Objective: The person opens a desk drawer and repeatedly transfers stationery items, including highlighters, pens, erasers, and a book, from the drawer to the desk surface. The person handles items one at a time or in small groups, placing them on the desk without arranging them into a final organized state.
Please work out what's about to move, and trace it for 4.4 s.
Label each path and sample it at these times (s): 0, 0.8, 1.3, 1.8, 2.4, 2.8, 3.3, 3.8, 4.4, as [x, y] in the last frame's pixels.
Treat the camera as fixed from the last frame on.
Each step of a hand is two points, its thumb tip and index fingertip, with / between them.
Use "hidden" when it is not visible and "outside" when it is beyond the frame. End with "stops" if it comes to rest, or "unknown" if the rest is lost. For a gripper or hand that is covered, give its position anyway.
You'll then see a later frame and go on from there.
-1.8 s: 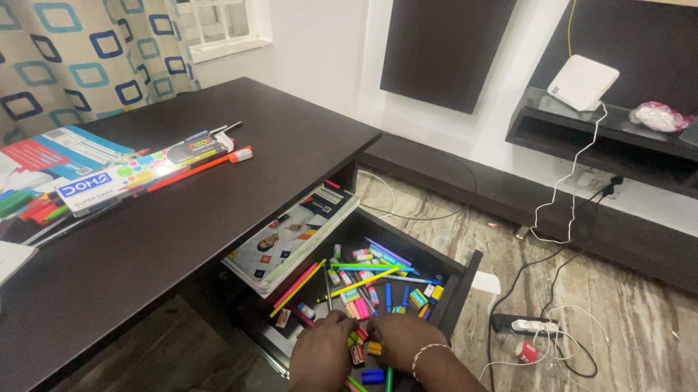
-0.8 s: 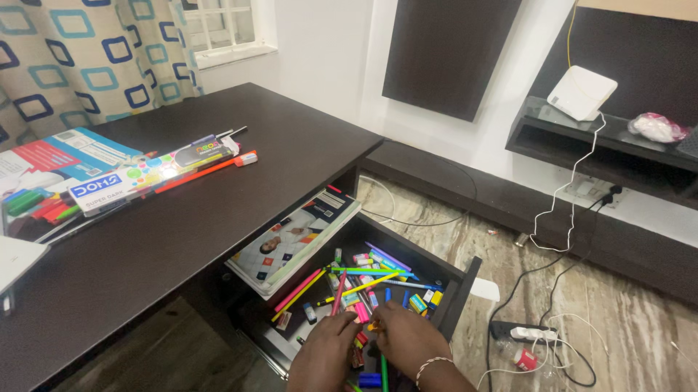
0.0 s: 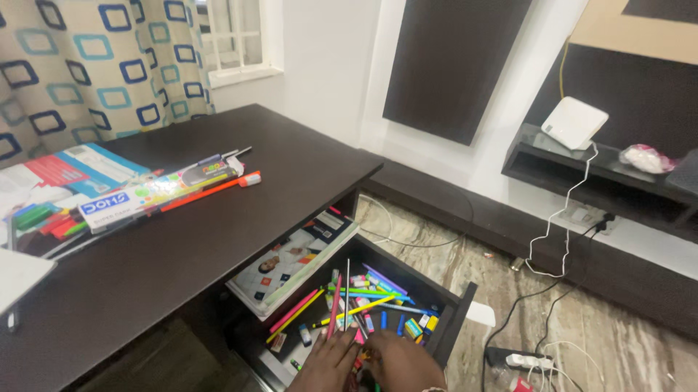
pink and silver pencils: [340, 297] [295, 232] [156, 227] [170, 205] [188, 187] [193, 182] [196, 183] [194, 183] [197, 178]
orange pencil grip: [366, 355] [347, 303] [248, 232] [229, 213] [225, 204] [212, 192] stops
DOMS pencil box: [161, 192] [161, 192] [161, 192] [161, 192] [166, 182] [167, 182] [178, 178] [185, 179] [184, 177]
left hand: [351, 372]/[357, 342] [285, 317]/[304, 282] [196, 295]/[189, 254] [205, 286]/[196, 228] [213, 253]/[206, 214] [201, 243]/[197, 224] [191, 231]/[182, 211] [197, 233]/[184, 201] [196, 230]/[186, 197]
right hand: [376, 362]/[370, 346] [346, 316]/[343, 300] [248, 241]/[252, 223] [230, 239]/[219, 207] [229, 221]/[227, 193] [226, 221]/[216, 193] [226, 217]/[214, 195] [225, 216]/[216, 193] [227, 226]/[224, 202]

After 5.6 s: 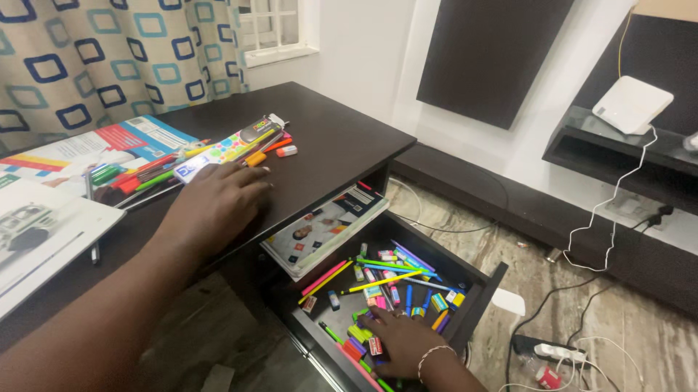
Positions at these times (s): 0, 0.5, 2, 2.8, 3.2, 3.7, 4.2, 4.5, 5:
lime and purple pencil grips: [358, 338] hidden [372, 333] [377, 334] [375, 329] [386, 348] [386, 330] [384, 319] [313, 258]
red and blue striped eraser: [375, 346] hidden [387, 305] [415, 282] [415, 282] [413, 283] [413, 285] [411, 285] [405, 292]
left hand: [257, 205]/[269, 186] [383, 325]/[383, 300] [364, 332]/[365, 323] [369, 344]/[366, 332] [369, 339]/[366, 326] [385, 357]/[380, 339] [391, 348]/[381, 321] [382, 335]/[375, 309] [363, 287]/[365, 271]
right hand: [381, 375]/[365, 321] [395, 346]/[391, 322] [385, 302]/[400, 319] [411, 288]/[418, 277] [411, 290]/[418, 279] [410, 292]/[415, 279] [410, 295]/[413, 282] [410, 296]/[412, 281] [402, 301]/[405, 286]

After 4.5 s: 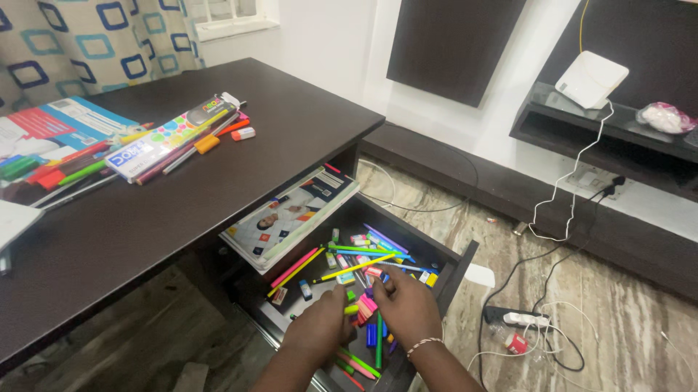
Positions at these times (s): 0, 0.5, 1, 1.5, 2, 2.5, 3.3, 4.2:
DOMS pencil box: [172, 136] [172, 136] [168, 122] [156, 124] [161, 125] [163, 124] [168, 125] [171, 130]
lime and purple pencil grips: [350, 309] [268, 247] [159, 165] [168, 172] [182, 170] [189, 166] [189, 158] [180, 159]
red and blue striped eraser: [376, 273] [370, 280] [372, 269] [212, 163] [205, 146] [201, 140] hidden [203, 143]
left hand: [349, 326]/[341, 300] [323, 279]/[325, 262] [140, 176]/[132, 158] [136, 173]/[141, 162] [155, 173]/[151, 158] [176, 172]/[162, 145] [172, 169]/[167, 167] [177, 172]/[163, 180]
right hand: [375, 285]/[378, 268] [367, 290]/[371, 274] [365, 276]/[375, 266] [198, 171]/[209, 161] [204, 151]/[208, 144] [203, 152]/[201, 133] [183, 152]/[184, 146] [208, 191]/[204, 160]

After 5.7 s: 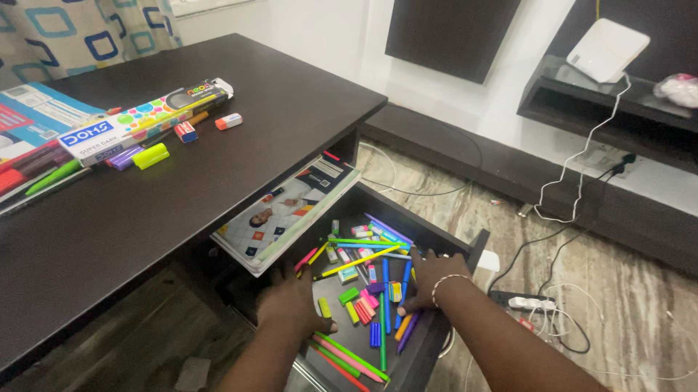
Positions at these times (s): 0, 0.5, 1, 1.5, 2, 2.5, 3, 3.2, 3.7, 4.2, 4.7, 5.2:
yellow eraser: [324, 308] [317, 288] [315, 280] [316, 269] [316, 245] [317, 212] [183, 154] [194, 146] [199, 135] [202, 135] [204, 137] hidden
green sharpener: hidden [403, 285] [403, 265] [411, 249] [405, 261] [382, 270] [253, 180] [210, 169] [215, 133] [214, 120] stops
left hand: [332, 333]/[305, 271] [319, 307]/[308, 286] [308, 288]/[305, 286] [306, 286]/[305, 281] [316, 284]/[309, 286] [308, 225]/[310, 208] [173, 155]/[168, 140] [181, 151]/[177, 153] [190, 151]/[185, 146] [188, 144]/[184, 141] stops
right hand: [402, 318]/[414, 244] [406, 302]/[403, 270] [400, 273]/[405, 265] [412, 255]/[416, 242] [411, 276]/[408, 253] [398, 288]/[381, 267] [252, 200]/[245, 167] [207, 180]/[197, 156] [213, 162]/[211, 122] [212, 148]/[214, 111] [215, 131]/[224, 93] [219, 125]/[222, 95]

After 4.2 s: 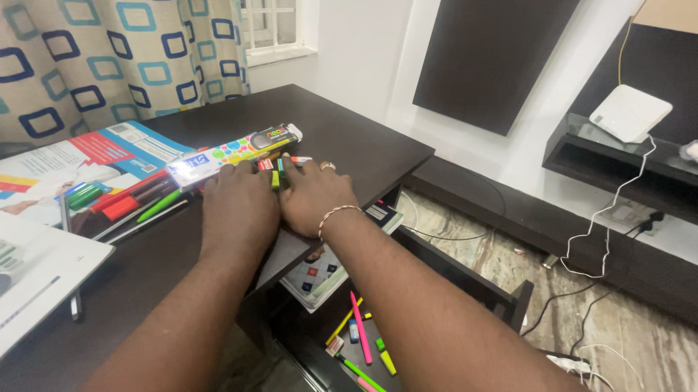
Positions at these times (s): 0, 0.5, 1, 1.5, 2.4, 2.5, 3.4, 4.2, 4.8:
yellow sharpener: [424, 335] [424, 335] [424, 335] [424, 335] [424, 335] [424, 335] [428, 336] [432, 327] [434, 314]
left hand: [271, 189]/[264, 184] [268, 194]/[267, 183] [270, 190]/[269, 182] [282, 192]/[277, 185] [283, 192]/[287, 181] [280, 193]/[279, 189] [418, 364]/[403, 316] [396, 351]/[396, 338] [398, 345]/[397, 339]
right hand: [287, 192]/[289, 159] [292, 177]/[300, 144] [299, 172]/[301, 147] [299, 218]/[296, 180] [425, 320]/[419, 280] [430, 337]/[429, 295] [435, 361]/[420, 322] [437, 339]/[427, 320] [433, 321]/[435, 307]

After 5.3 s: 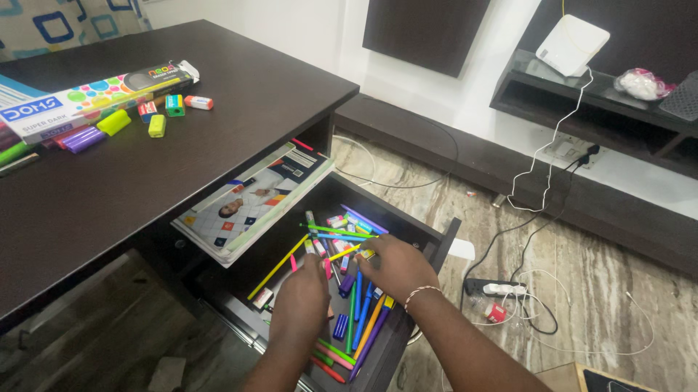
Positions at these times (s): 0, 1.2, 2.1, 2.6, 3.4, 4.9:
pink pencil grip: hidden [110, 148] [96, 137] [94, 136] hidden [96, 152]
yellow sharpener: [366, 254] [182, 162] [138, 135] [144, 138] stops
left hand: [324, 275]/[318, 279] [97, 151]/[102, 142] [106, 161]/[98, 139] [103, 162]/[93, 146] [104, 160]/[98, 139] [328, 342]/[327, 307]
right hand: [359, 258]/[365, 248] [171, 177]/[177, 155] [160, 156]/[138, 122] [161, 159]/[158, 137] [171, 222]/[171, 167] [367, 340]/[365, 284]

